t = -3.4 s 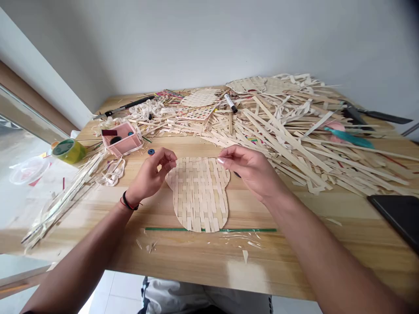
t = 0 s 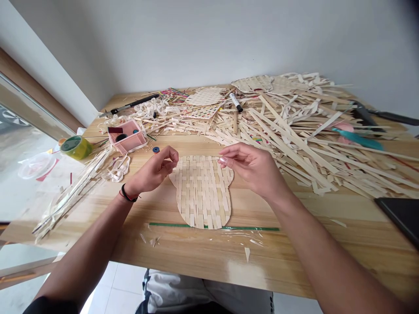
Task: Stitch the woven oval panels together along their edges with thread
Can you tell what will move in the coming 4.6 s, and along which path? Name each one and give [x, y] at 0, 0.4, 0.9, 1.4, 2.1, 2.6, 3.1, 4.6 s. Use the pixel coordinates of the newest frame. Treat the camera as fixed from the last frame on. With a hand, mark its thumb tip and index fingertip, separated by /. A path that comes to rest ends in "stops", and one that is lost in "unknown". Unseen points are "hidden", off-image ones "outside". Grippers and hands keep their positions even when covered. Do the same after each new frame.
left hand: [175, 166]/[176, 164] [170, 167]/[174, 164] [171, 163]/[171, 164] [172, 162]/[168, 157] [172, 162]/[168, 155] [172, 163]/[168, 154] [173, 162]/[168, 155] [173, 161]/[169, 157]

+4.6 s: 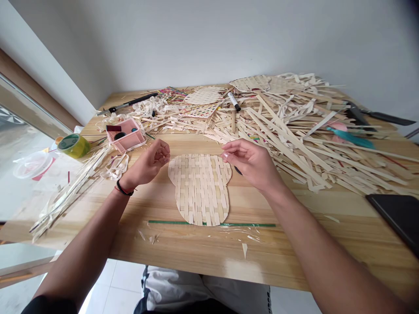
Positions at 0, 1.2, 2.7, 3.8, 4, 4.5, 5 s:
thin sewing thread: [196, 155] [198, 155] [200, 153] [205, 153] [204, 153] [205, 151] [197, 155]
right hand: [218, 156]/[222, 151] [220, 155]/[223, 149] [226, 150]/[236, 142] [237, 147]/[248, 136] [235, 147]/[245, 138] [241, 144]/[251, 137] [221, 157]/[227, 147]

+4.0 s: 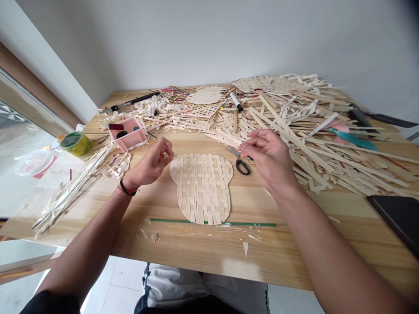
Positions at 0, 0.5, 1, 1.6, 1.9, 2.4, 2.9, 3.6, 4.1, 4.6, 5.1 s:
thin sewing thread: [206, 152] [207, 150] [200, 154] [204, 172] [202, 175] [204, 169] [200, 153] [190, 151] [189, 157] [189, 156] [195, 157]
left hand: [172, 159]/[170, 156] [167, 156]/[165, 153] [173, 152]/[170, 159] [192, 170]/[202, 170] [198, 180]/[204, 178] [197, 171]/[195, 176] [177, 150]/[172, 155] [156, 148]/[153, 155] [154, 158]/[149, 165] [148, 157]/[144, 161] [159, 161]/[154, 166]
right hand: [237, 147]/[248, 138] [243, 144]/[254, 136] [223, 156]/[230, 147] [205, 172]/[207, 161] [202, 175]/[204, 165] [209, 169]/[212, 158] [221, 155]/[227, 149] [224, 153]/[224, 150] [221, 155]/[224, 152] stops

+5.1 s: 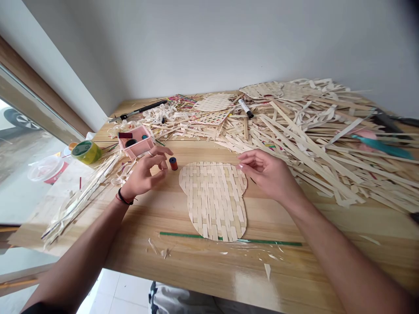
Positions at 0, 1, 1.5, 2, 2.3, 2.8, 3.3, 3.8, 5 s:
orange thread spool with blue top: [174, 163] [173, 162] [174, 161] [176, 159] [175, 160] [178, 158] [178, 157] [165, 154] [163, 159]
thin sewing thread: [204, 166] [210, 160] [211, 159] [215, 158] [215, 158] [217, 157] [208, 166] [206, 159] [208, 159]
left hand: [168, 170]/[163, 176] [169, 172]/[166, 177] [170, 169]/[170, 175] [167, 166]/[165, 172] [168, 167]/[168, 175] [172, 171]/[169, 177] [184, 169]/[176, 177] [171, 161]/[167, 167] [162, 162]/[160, 168]
right hand: [234, 163]/[237, 161] [240, 157]/[247, 155] [244, 155]/[253, 155] [249, 153]/[259, 151] [250, 153]/[259, 151] [250, 153]/[260, 150] [232, 174]/[232, 163] [236, 162]/[243, 156] [244, 155]/[254, 153]

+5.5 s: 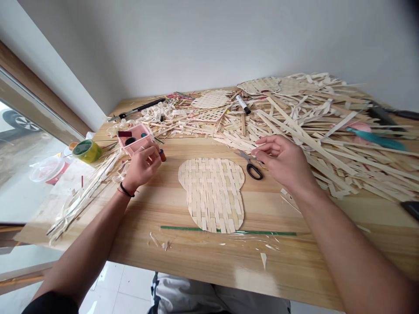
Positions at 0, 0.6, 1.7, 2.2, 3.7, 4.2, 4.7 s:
thin sewing thread: [208, 154] [211, 151] [216, 149] [216, 149] [226, 145] [228, 145] [230, 145]
right hand: [251, 152]/[256, 146] [257, 148]/[263, 141] [265, 146]/[273, 137] [267, 145]/[276, 137] [286, 141]/[300, 132] [290, 141]/[305, 132] [292, 140]/[309, 133]

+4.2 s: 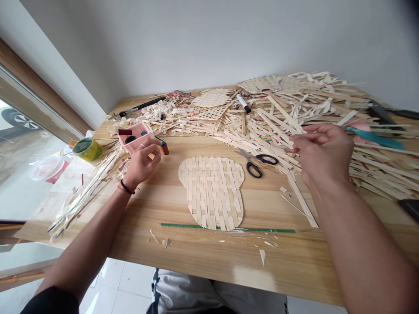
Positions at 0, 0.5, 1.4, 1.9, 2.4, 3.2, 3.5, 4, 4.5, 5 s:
thin sewing thread: [228, 144] [230, 144] [230, 143] [238, 141] [238, 142] [232, 142] [234, 142] [236, 141] [239, 140] [244, 140]
left hand: [161, 154]/[160, 160] [158, 153]/[156, 158] [164, 161]/[162, 166] [165, 158]/[164, 163] [170, 156]/[170, 160] [158, 152]/[161, 156] [160, 153]/[163, 157] stops
right hand: [290, 140]/[304, 131] [292, 139]/[309, 131] [288, 139]/[305, 128] [307, 136]/[327, 126] [304, 136]/[323, 126] [299, 138]/[316, 125] [305, 139]/[327, 126] [305, 137]/[324, 126] [312, 139]/[339, 125] [322, 140]/[349, 125]

